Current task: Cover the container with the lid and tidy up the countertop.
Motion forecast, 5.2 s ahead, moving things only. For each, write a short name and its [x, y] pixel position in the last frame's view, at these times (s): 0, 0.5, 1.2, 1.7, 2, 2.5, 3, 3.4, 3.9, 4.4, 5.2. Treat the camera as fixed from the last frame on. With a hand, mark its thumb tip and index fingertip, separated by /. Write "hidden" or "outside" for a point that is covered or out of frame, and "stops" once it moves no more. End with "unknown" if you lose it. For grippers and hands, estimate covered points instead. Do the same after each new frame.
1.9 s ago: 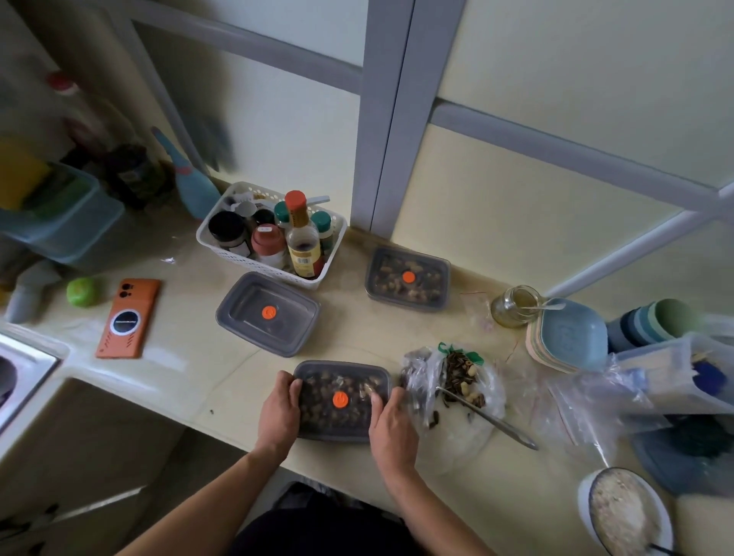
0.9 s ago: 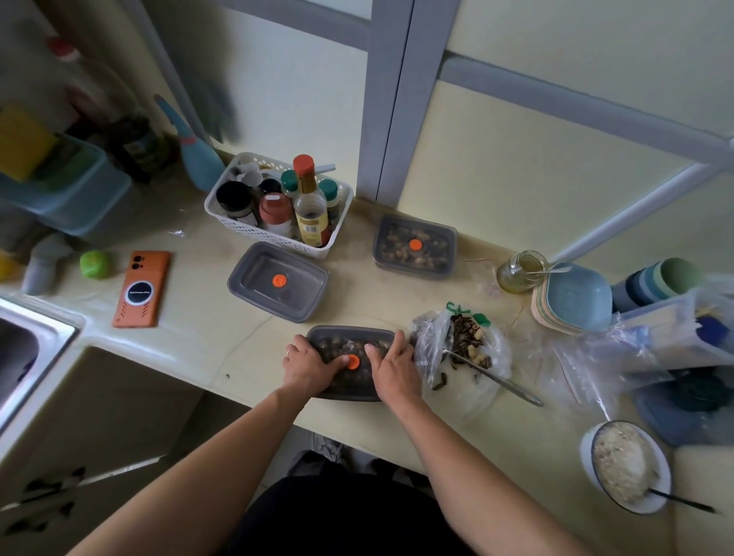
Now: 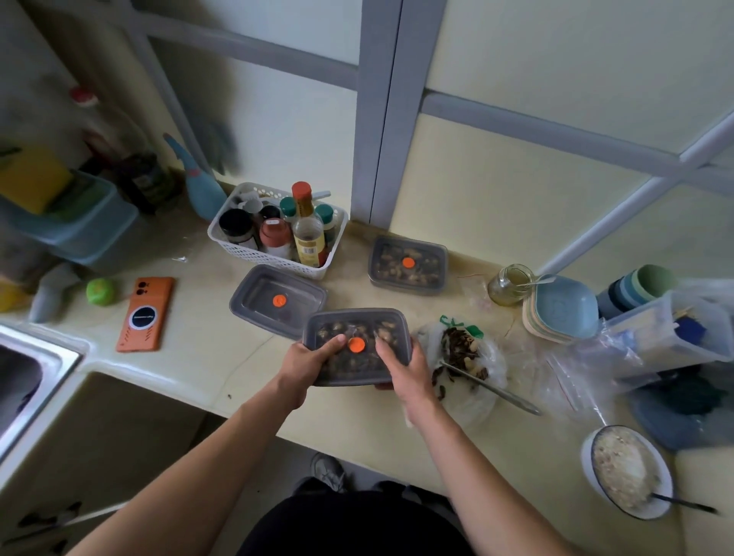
filled food container with orange-valve lid: [357, 346] [375, 321] [410, 255] stops
empty stainless steel container: [279, 303] [279, 303] [279, 303] [279, 303] [282, 305] [336, 344] [349, 351] [348, 351] [350, 349] [344, 349] [342, 350]
clear lid with orange valve: [279, 300] [279, 300] [279, 300] [279, 300] [280, 303] [336, 342] [346, 348] [346, 347] [346, 347] [335, 320] [282, 304]
left hand: [346, 340]/[341, 345] [367, 306]/[355, 315] [372, 258]/[379, 248] [338, 264]/[342, 262] [255, 290]/[238, 282] [303, 340]/[292, 343] [350, 383]/[336, 308] [348, 382]/[336, 307] [352, 346]/[338, 312] [325, 310]/[310, 316] [269, 334]/[279, 317]
right hand: [375, 341]/[389, 333] [398, 312]/[407, 311] [435, 255]/[442, 259] [424, 261]/[448, 254] [342, 308]/[341, 297] [375, 330]/[377, 336] [361, 351]/[386, 322] [360, 350]/[386, 323] [359, 349]/[385, 323] [391, 306]/[382, 328] [381, 334]/[374, 342]

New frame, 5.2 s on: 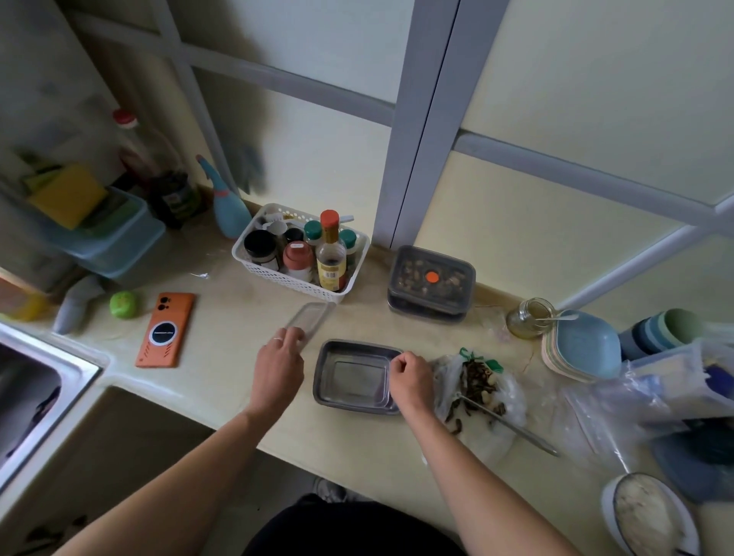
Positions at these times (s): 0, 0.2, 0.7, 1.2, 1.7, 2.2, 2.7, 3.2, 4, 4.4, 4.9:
small clear plastic pouch: hidden hidden hidden hidden [538, 394] [542, 393] [523, 423] [508, 440] [507, 440] [510, 454] [510, 454]
left hand: [289, 359]/[300, 343] [317, 372]/[312, 353] [357, 386]/[357, 362] [439, 432]/[437, 406] [439, 418]/[423, 403] [492, 436]/[499, 434] [514, 423]/[513, 426] [511, 437]/[504, 442] [507, 441]/[509, 452] [505, 446]/[500, 458] [508, 453]/[500, 467]
right hand: [400, 364]/[392, 371] [400, 365]/[394, 371] [518, 410]/[529, 404] [541, 433]/[537, 438] [541, 417]/[530, 399] [554, 395]/[555, 400] [528, 428]/[532, 436] [512, 436]/[515, 446] [507, 451]/[508, 448] [521, 442]/[514, 449] [517, 448]/[516, 455]

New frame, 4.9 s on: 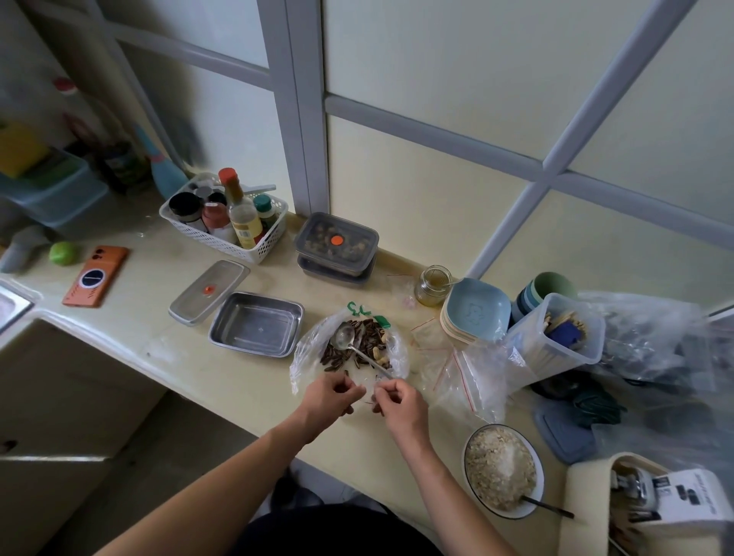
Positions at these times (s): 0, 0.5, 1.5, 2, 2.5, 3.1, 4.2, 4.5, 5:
long metal spoon: [374, 365] [374, 365] [374, 365] [374, 365] [374, 365] [374, 366] [395, 345] [392, 345] [399, 347]
plastic bag of dried spices: [349, 351] [349, 351] [349, 351] [349, 351] [349, 351] [356, 353] [357, 350] stops
left hand: [364, 390]/[351, 400] [359, 380]/[360, 378] [373, 421]/[369, 359] [371, 420]/[364, 382] [371, 405]/[359, 383] [324, 369]/[322, 350] [320, 331]/[315, 353] [337, 323]/[334, 343] [333, 329]/[327, 351]
right hand: [377, 389]/[375, 394] [370, 393]/[365, 390] [381, 381]/[378, 395] [360, 392]/[365, 406] [367, 384]/[366, 394] [400, 393]/[413, 378] [417, 333]/[407, 342] [408, 333]/[404, 340] [416, 333]/[410, 340]

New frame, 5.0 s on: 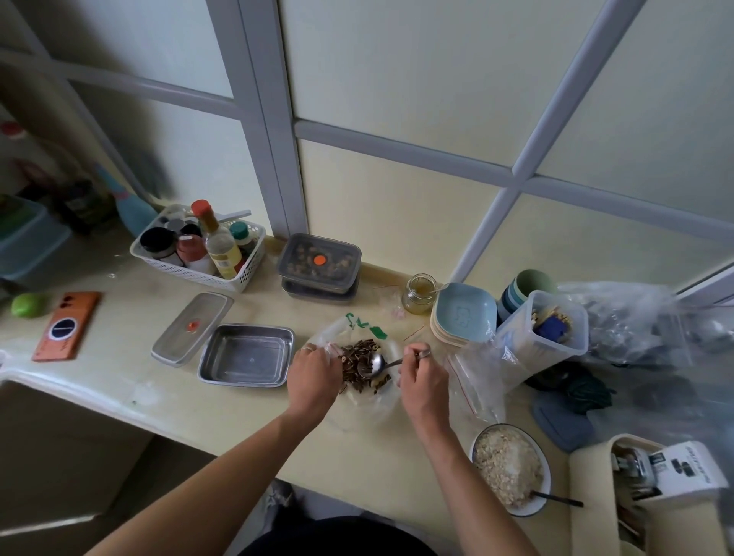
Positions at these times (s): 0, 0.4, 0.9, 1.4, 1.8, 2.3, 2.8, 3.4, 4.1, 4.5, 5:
long metal spoon: [397, 362] [399, 362] [383, 374] [405, 374] [402, 370] [411, 382] [401, 370] [416, 359] [417, 351] [395, 340] [392, 340]
small clear plastic pouch: hidden hidden hidden hidden hidden [346, 405] [348, 398] [365, 369] [360, 364] [365, 353] [365, 348]
left hand: [328, 352]/[325, 375] [329, 350]/[328, 370] [328, 349]/[331, 371] [304, 350]/[306, 365] [346, 380]/[341, 371] [335, 403]/[341, 389] [344, 408]/[341, 401] [373, 378]/[359, 366] [368, 379]/[359, 360] [379, 367]/[365, 353] [384, 361]/[369, 350]
right hand: [411, 347]/[407, 354] [418, 347]/[408, 358] [413, 359]/[398, 370] [443, 370]/[423, 376] [435, 360]/[417, 371] [443, 380]/[429, 386] [422, 376]/[411, 374] [450, 357]/[433, 359] [443, 337]/[425, 345] [413, 334]/[403, 338] [409, 340]/[400, 340]

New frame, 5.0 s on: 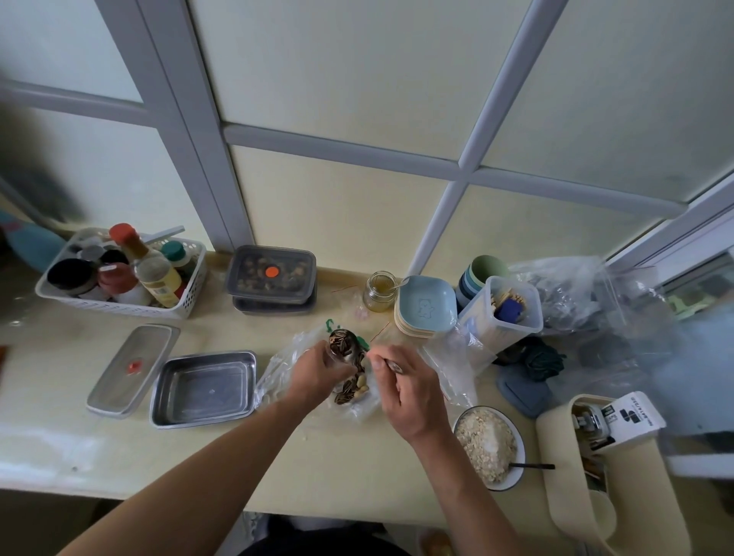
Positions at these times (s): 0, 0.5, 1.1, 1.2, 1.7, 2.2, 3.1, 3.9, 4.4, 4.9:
long metal spoon: [367, 354] [362, 361] [364, 361] [382, 353] [369, 397] [399, 396] [388, 379] [376, 359] [373, 357] [369, 361]
small clear plastic pouch: [335, 359] [332, 356] [330, 354] [326, 360] [325, 424] [325, 427] [333, 397] [329, 366] [332, 355] [331, 353]
left hand: [357, 369]/[340, 360] [354, 361]/[340, 357] [348, 358]/[332, 360] [343, 362]/[330, 368] [334, 424]/[325, 422] [336, 433]/[320, 429] [341, 403]/[325, 401] [344, 376]/[337, 369] [349, 363]/[340, 357] [350, 358]/[344, 345]
right hand: [385, 352]/[374, 352] [374, 371]/[367, 366] [386, 369]/[373, 365] [407, 356]/[395, 355] [405, 377]/[392, 392] [434, 384]/[424, 395] [416, 372]/[404, 380] [396, 358]/[384, 359] [394, 366]/[380, 357] [393, 373]/[376, 364]

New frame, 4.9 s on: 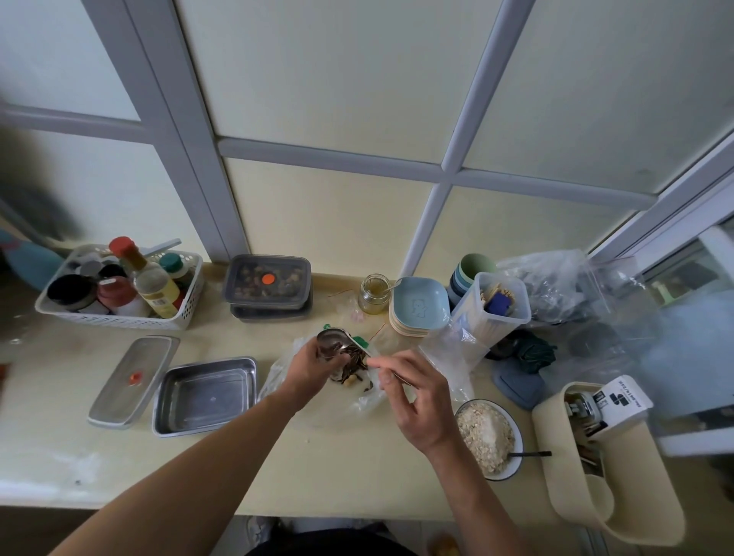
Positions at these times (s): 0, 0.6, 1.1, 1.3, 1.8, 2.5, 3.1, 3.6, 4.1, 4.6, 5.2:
long metal spoon: [366, 354] [391, 346] [368, 384] [378, 379] [397, 374] [381, 375] [367, 378] [362, 372] [360, 373] [394, 378] [375, 362]
small clear plastic pouch: [329, 354] [328, 367] [324, 407] [323, 416] [321, 419] [328, 391] [330, 376] [328, 364] [327, 364] [320, 385] [326, 388]
left hand: [347, 358]/[342, 346] [341, 373]/[334, 365] [338, 409]/[328, 399] [337, 417]/[325, 413] [335, 420]/[321, 411] [342, 398]/[332, 384] [342, 384]/[330, 380] [342, 371]/[334, 362] [339, 371]/[331, 362] [331, 386]/[324, 381] [336, 395]/[331, 386]
right hand: [389, 364]/[372, 357] [421, 347]/[406, 349] [405, 365]/[384, 381] [410, 368]/[395, 377] [419, 371]/[410, 376] [412, 372]/[400, 378] [382, 383]/[371, 383] [372, 393]/[361, 389] [370, 398]/[361, 395] [420, 370]/[409, 381] [404, 355]/[390, 364]

